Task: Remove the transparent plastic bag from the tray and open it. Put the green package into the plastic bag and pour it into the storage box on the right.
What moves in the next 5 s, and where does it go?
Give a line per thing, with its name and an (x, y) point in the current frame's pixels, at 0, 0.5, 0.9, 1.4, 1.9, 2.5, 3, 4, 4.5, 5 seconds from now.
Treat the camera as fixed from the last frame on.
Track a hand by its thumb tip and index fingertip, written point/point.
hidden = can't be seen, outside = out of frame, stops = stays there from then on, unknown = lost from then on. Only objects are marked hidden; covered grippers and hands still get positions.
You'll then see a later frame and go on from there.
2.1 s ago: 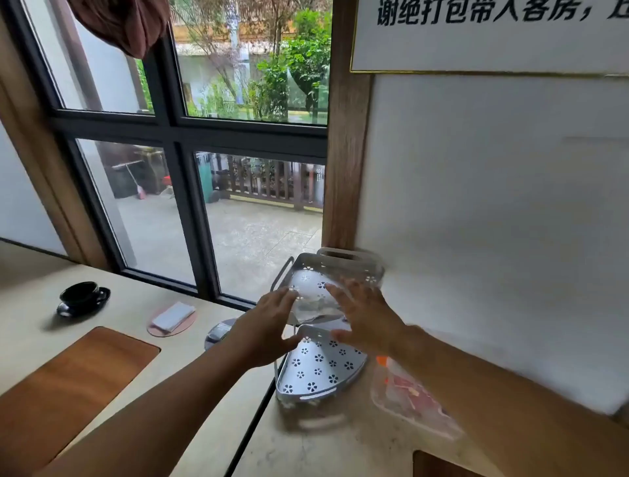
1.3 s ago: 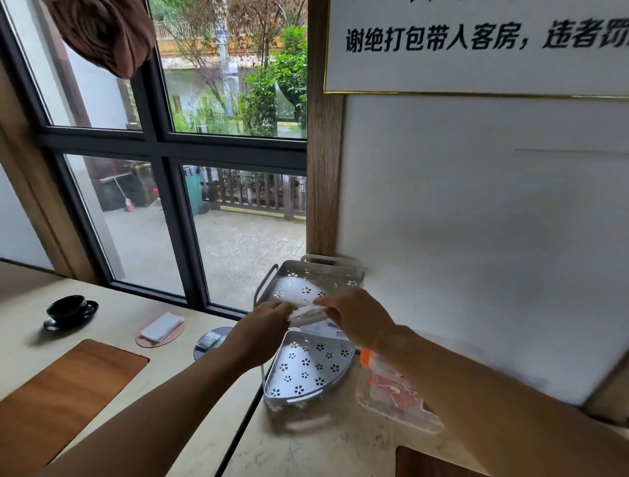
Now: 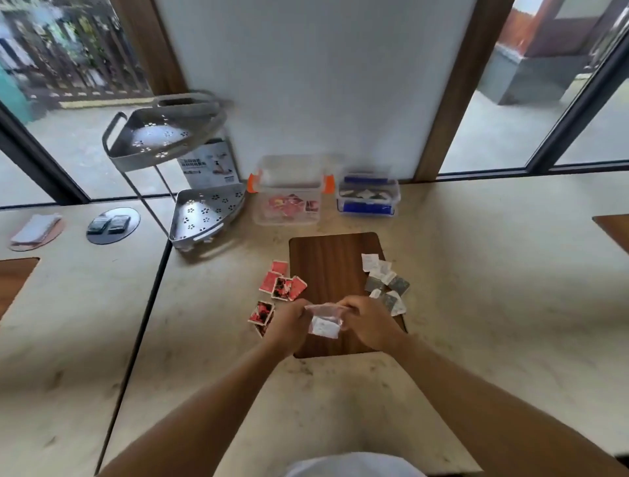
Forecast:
transparent plastic zip bag: (325, 320) (324, 367) (321, 363) (321, 381) (328, 385) (325, 374) (327, 379) (331, 375) (331, 370) (332, 360)
green and white packet: (324, 327) (324, 372) (323, 374) hidden hidden hidden hidden (330, 377) (334, 376) (338, 376)
left hand: (306, 310)/(313, 321) (307, 362)/(315, 368) (304, 360)/(301, 367) (321, 368)/(327, 372) (321, 368)/(327, 373) (323, 375)/(331, 379) (325, 376)/(334, 385) (317, 370)/(315, 392) (331, 391)/(320, 366) (328, 372)/(323, 367)
right hand: (337, 309)/(336, 315) (340, 367)/(337, 369) (337, 367)/(335, 367) (328, 374)/(323, 368) (336, 371)/(333, 375) (331, 379)/(332, 381) (329, 378)/(334, 385) (348, 361)/(351, 361) (349, 362)/(336, 366) (350, 352)/(339, 339)

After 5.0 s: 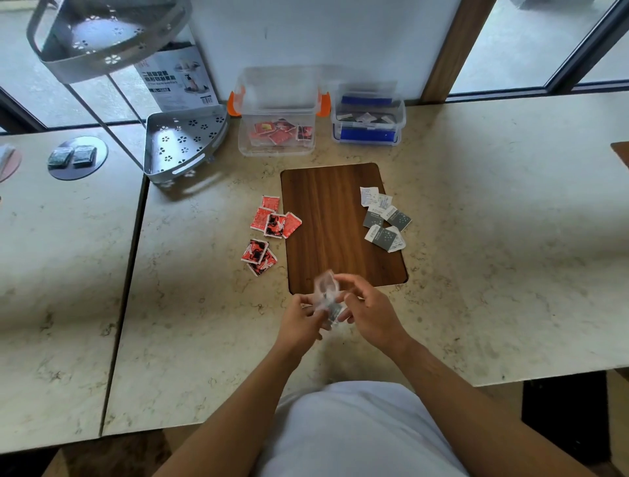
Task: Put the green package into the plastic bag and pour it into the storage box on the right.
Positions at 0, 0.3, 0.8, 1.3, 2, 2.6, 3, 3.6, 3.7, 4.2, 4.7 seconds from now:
transparent plastic zip bag: (329, 296) (321, 282) (341, 230) (367, 139) (370, 121) (374, 106) (399, 180) (450, 324) (454, 332) (457, 326) (457, 326)
green and white packet: (335, 311) (329, 292) (348, 237) (369, 140) hidden hidden hidden hidden hidden hidden hidden
left hand: (325, 307)/(320, 303) (320, 291)/(326, 292) (341, 227)/(349, 229) (357, 148)/(363, 158) (360, 113)/(365, 122) (362, 119)/(366, 127) (396, 207)/(395, 215) (445, 351)/(443, 361) (448, 358)/(446, 368) (428, 333)/(421, 345) (349, 287)/(352, 298)
right hand: (348, 288)/(337, 275) (348, 289)/(346, 277) (357, 239)/(353, 245) (375, 145)/(370, 152) (383, 107)/(379, 119) (387, 115)/(385, 120) (422, 203)/(420, 203) (474, 343)/(476, 342) (478, 351)/(480, 348) (479, 327)/(481, 324) (383, 278)/(384, 272)

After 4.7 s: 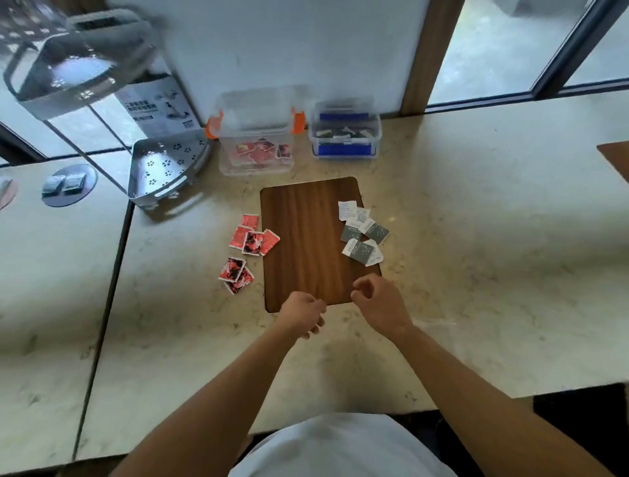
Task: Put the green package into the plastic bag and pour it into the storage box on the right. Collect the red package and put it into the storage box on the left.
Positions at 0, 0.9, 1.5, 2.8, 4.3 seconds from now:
red packet: (254, 243) (254, 243) (229, 255) (226, 275) (231, 270)
bunch of red packets: (236, 274) (235, 271) (238, 278) (215, 300) (236, 277)
left hand: (320, 303)/(324, 314) (234, 284)/(237, 287) (205, 266)/(223, 279) (208, 288)/(213, 286) (219, 260)/(236, 263)
right hand: (353, 292)/(355, 287) (252, 248)/(256, 238) (227, 247)/(230, 250) (203, 290)/(215, 293) (250, 244)/(258, 238)

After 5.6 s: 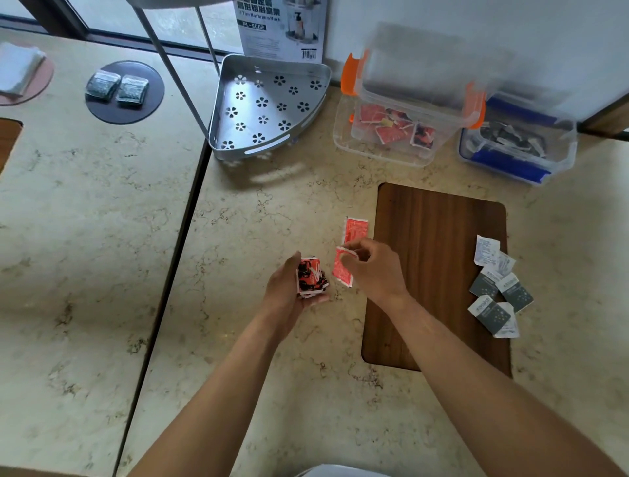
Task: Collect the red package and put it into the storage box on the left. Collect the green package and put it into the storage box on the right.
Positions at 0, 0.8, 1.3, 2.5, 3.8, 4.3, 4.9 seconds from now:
red packet: (356, 230) (353, 232) (326, 247) hidden hidden hidden hidden
bunch of red packets: (312, 278) (312, 268) (311, 272) (332, 260) (406, 105) stops
left hand: (301, 256)/(316, 266) (289, 242)/(321, 256) (285, 247)/(319, 258) (333, 252)/(341, 246) (399, 107)/(390, 104) (429, 58)/(418, 65) (499, 212)/(485, 212)
right hand: (345, 252)/(343, 251) (348, 240)/(367, 232) (321, 252)/(325, 251) (339, 258)/(341, 262) (416, 90)/(413, 99) (477, 64)/(479, 53) (580, 270)/(569, 252)

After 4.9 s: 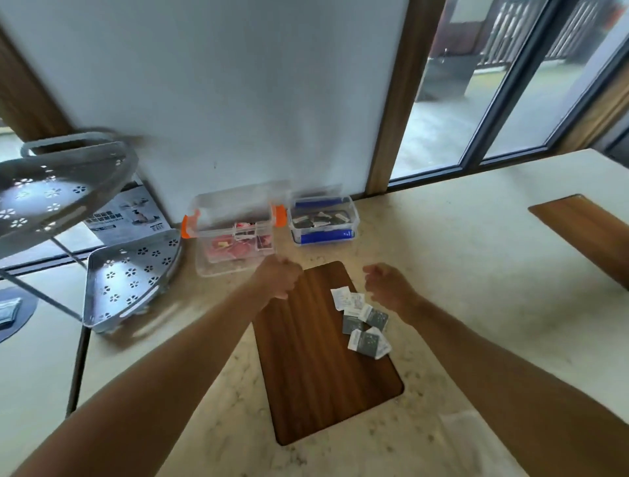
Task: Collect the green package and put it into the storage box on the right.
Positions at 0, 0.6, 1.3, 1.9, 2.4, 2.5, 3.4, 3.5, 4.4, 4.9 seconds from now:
green and white packet: (364, 342) (361, 341) (352, 352) (352, 361) (349, 370) (349, 371) (336, 358) (332, 358) (320, 353) (318, 345)
green and white packet: (374, 317) (374, 317) (372, 316) (358, 350) (350, 367) (350, 368) hidden hidden hidden hidden
green and white packet: (380, 344) (380, 344) (380, 344) (380, 344) (369, 364) (369, 365) (339, 355) (334, 355) hidden hidden
green and white packet: (352, 322) (352, 322) (352, 322) (352, 322) (352, 322) (352, 322) (351, 326) (350, 325) (320, 352) (318, 344)
green and white packet: (341, 298) (341, 298) (341, 298) (341, 298) (341, 298) (341, 298) (341, 298) (341, 298) (341, 297) (318, 321)
left hand: (299, 274)/(299, 277) (349, 343)/(345, 354) (340, 329)/(355, 338) (334, 335)/(354, 344) (358, 367)/(352, 356) (358, 368)/(352, 357) (336, 353)/(331, 347) (330, 352)/(327, 348) (317, 337)/(317, 341) (297, 324)/(317, 330)
right hand: (372, 284)/(366, 275) (368, 347)/(369, 328) (376, 317)/(380, 304) (364, 342)/(366, 342) (371, 353)/(371, 340) (368, 358)/(367, 348) (353, 320)/(365, 319) (349, 323)/(361, 319) (337, 306)/(351, 290) (322, 334)/(322, 326)

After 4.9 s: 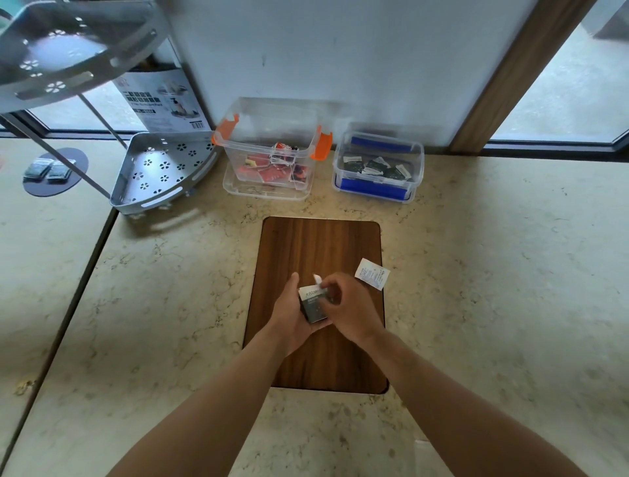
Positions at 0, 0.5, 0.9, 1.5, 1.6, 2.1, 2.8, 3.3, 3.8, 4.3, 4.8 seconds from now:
green and white packet: (313, 305) (320, 308) (321, 305) (310, 327) (311, 332) (313, 347) (343, 295) (379, 162) (381, 160) stops
green and white packet: (313, 304) (320, 308) (321, 304) (310, 327) (311, 332) (313, 346) hidden hidden hidden hidden hidden
green and white packet: (371, 273) (365, 270) (368, 278) (329, 310) (328, 312) (335, 322) (342, 289) hidden hidden hidden hidden
green and white packet: (319, 282) (326, 286) (333, 290) (318, 305) (321, 307) hidden hidden hidden hidden hidden hidden
left hand: (296, 276)/(319, 289) (321, 283)/(321, 290) (337, 294)/(322, 290) (322, 321)/(318, 307) (323, 328)/(320, 312) (310, 338)/(320, 329) (337, 291)/(340, 287) (375, 160)/(368, 167) (377, 162)/(366, 162) (376, 173)/(372, 159) (336, 350)/(332, 326)
right hand: (316, 298)/(320, 290) (370, 274)/(373, 265) (365, 284)/(375, 271) (329, 313)/(325, 305) (332, 315)/(332, 300) (340, 328)/(335, 317) (352, 296)/(351, 287) (382, 161)/(381, 160) (392, 156)/(389, 158) (402, 184)/(402, 177) (366, 339)/(371, 314)

